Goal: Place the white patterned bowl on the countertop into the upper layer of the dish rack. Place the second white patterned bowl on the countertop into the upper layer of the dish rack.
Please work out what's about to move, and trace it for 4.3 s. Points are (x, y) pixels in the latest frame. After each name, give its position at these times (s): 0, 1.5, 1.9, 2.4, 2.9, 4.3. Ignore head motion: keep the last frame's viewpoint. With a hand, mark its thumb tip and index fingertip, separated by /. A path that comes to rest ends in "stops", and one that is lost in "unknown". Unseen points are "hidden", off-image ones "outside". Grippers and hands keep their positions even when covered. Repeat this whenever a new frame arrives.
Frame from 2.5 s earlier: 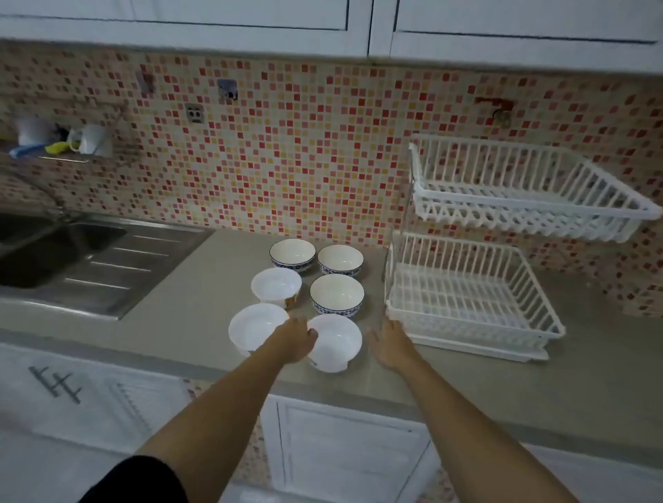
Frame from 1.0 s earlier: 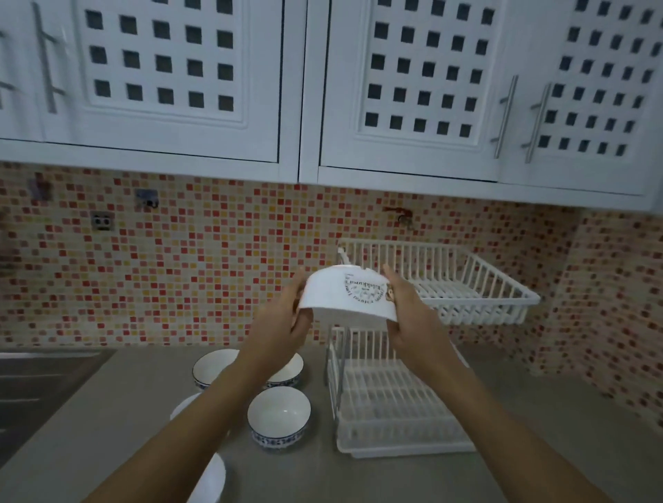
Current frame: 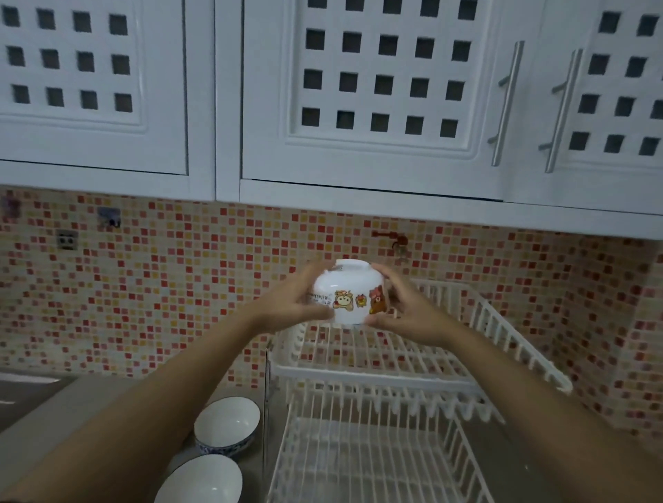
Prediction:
white cartoon-patterned bowl: (349, 294) (349, 324) stops
white cartoon-patterned bowl: outside outside outside outside outside (333, 266)
left hand: (336, 318)/(338, 269) (294, 283)/(290, 265) (122, 318)/(121, 304) outside outside (296, 271)/(295, 235)
right hand: (363, 325)/(368, 268) (316, 295)/(331, 267) (148, 313)/(177, 284) outside outside (357, 268)/(366, 246)

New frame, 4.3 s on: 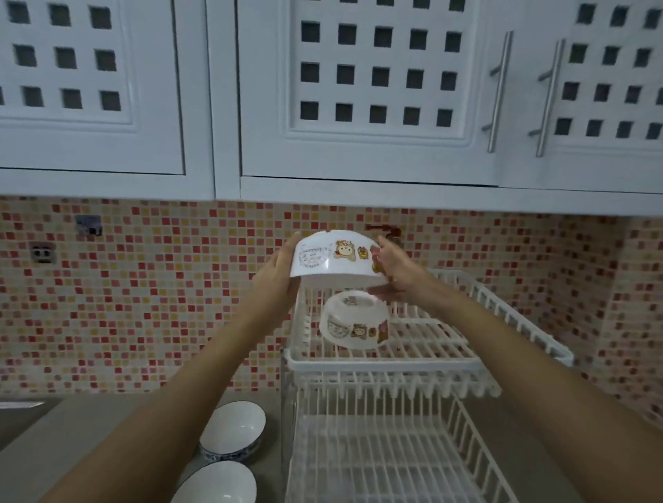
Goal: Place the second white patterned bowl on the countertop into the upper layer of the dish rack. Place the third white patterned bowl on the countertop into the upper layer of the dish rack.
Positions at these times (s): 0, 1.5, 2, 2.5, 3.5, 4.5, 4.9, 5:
white cartoon-patterned bowl: (338, 259) (353, 317) (345, 313) stops
white cartoon-patterned bowl: outside outside outside outside (94, 453) (303, 258) (366, 283) (366, 290)
left hand: (305, 266)/(301, 231) (362, 285)/(337, 272) (229, 269)/(220, 257) (100, 391)/(98, 379) (44, 473)/(52, 465) (270, 263)/(280, 225) (362, 310)/(354, 248) (370, 323)/(354, 256)
right hand: (371, 257)/(371, 237) (373, 307)/(379, 288) (249, 275)/(258, 263) (138, 400)/(160, 384) (125, 431)/(148, 419) (318, 278)/(338, 236) (373, 317)/(386, 252) (373, 335)/(382, 260)

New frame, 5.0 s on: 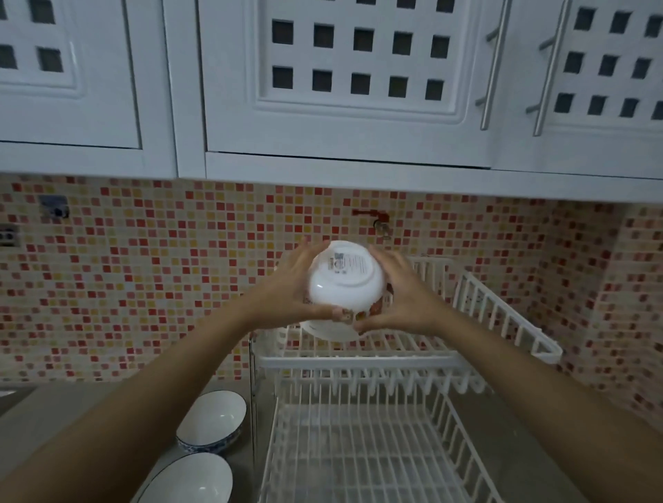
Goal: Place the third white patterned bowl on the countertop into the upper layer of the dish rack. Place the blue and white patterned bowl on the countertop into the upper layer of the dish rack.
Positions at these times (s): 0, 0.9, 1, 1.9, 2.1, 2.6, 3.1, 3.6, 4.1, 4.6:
white cartoon-patterned bowl: (346, 279) (347, 306) (347, 306) (341, 307) stops
blue and white floral bowl: (190, 481) (190, 481) (190, 481) (190, 481) (190, 481) (188, 502) (158, 441) (128, 291) (308, 227) (450, 253)
left hand: (347, 316)/(332, 242) (346, 346)/(336, 265) (348, 336)/(335, 264) (114, 331)/(120, 309) (122, 414)/(124, 399) outside/(144, 491) (115, 441)/(123, 427) (88, 292)/(90, 265) (268, 219)/(270, 165) (450, 285)/(441, 212)
right hand: (350, 328)/(364, 247) (361, 351)/(359, 267) (363, 353)/(362, 267) (164, 355)/(199, 318) (188, 422)/(224, 390) outside/(239, 500) (202, 431)/(216, 423) (169, 268)/(184, 247) (355, 225)/(356, 184) (487, 272)/(464, 218)

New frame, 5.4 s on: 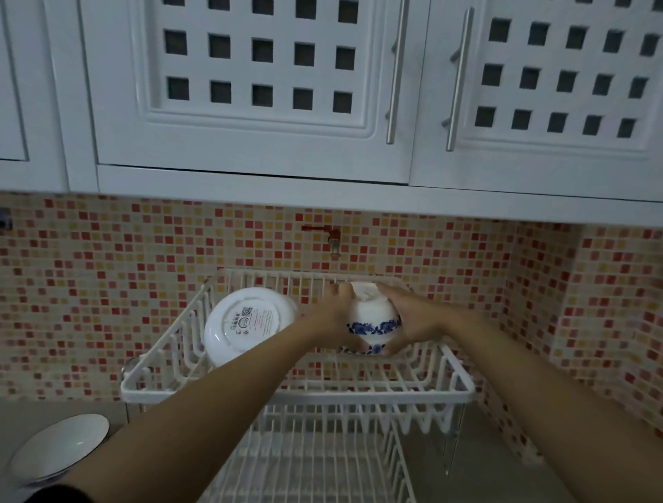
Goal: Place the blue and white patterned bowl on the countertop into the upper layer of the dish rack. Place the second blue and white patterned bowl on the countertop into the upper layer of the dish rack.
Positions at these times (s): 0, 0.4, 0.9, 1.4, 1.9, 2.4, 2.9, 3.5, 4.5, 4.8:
blue and white floral bowl: (368, 318) (364, 330) (359, 339) (353, 348) stops
blue and white geometric-band bowl: (60, 448) (60, 448) (60, 448) (60, 448) (60, 448) (61, 449) (40, 436) (22, 309) (358, 263) (362, 287)
left hand: (368, 348)/(354, 297) (362, 361)/(351, 306) (347, 354)/(344, 309) (169, 260)/(175, 260) outside (13, 450)/(0, 471) outside outside (348, 272)/(349, 233) (361, 297)/(353, 265)
right hand: (376, 358)/(371, 280) (380, 368)/(371, 293) (382, 363)/(368, 295) (197, 260)/(224, 227) (27, 364)/(73, 345) (54, 446)/(82, 471) (39, 458)/(60, 455) (37, 302)/(51, 274) (398, 271)/(387, 225) (389, 309)/(379, 248)

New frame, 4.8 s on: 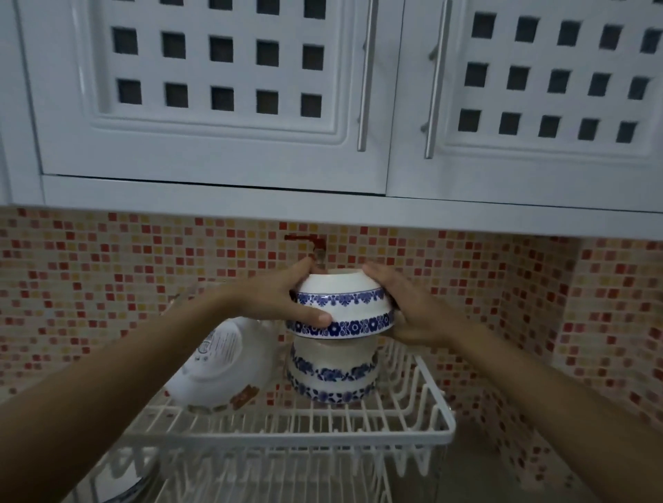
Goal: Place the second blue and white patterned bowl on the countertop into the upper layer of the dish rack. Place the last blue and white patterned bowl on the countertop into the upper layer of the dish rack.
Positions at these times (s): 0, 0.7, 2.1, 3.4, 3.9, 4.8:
blue and white geometric-band bowl: (340, 304) (339, 337) (337, 347) stops
blue and white floral bowl: (122, 478) (122, 478) (122, 478) (112, 472) (41, 378) (3, 273)
left hand: (330, 321)/(328, 282) (333, 356)/(331, 304) (67, 298)/(88, 268) (66, 488)/(75, 490) (2, 394)/(15, 369) outside
right hand: (366, 330)/(355, 263) (362, 365)/(353, 307) (67, 293)/(113, 259) (128, 496)/(150, 485) (71, 388)/(94, 368) (75, 293)/(52, 211)

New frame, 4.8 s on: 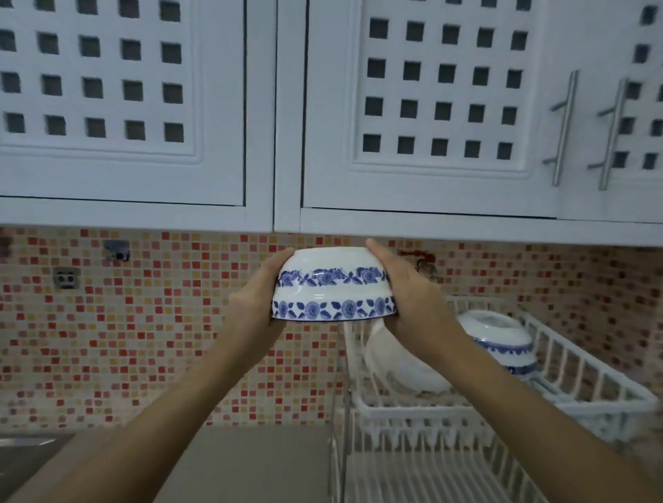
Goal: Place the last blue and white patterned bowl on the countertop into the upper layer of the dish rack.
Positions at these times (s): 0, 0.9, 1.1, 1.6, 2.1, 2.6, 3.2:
blue and white floral bowl: (334, 284) (566, 321) (567, 341) (555, 353) (552, 354) (543, 353) (543, 353)
left hand: (297, 293)/(294, 250) (546, 372)/(525, 303) (545, 391)/(529, 321) (526, 394)/(535, 331) (543, 397)/(522, 311) (550, 353)/(515, 297) (482, 389)/(436, 349)
right hand: (374, 298)/(368, 237) (573, 359)/(551, 283) (572, 377)/(543, 297) (568, 400)/(537, 307) (562, 399)/(536, 307) (578, 355)/(565, 294) (560, 389)/(550, 350)

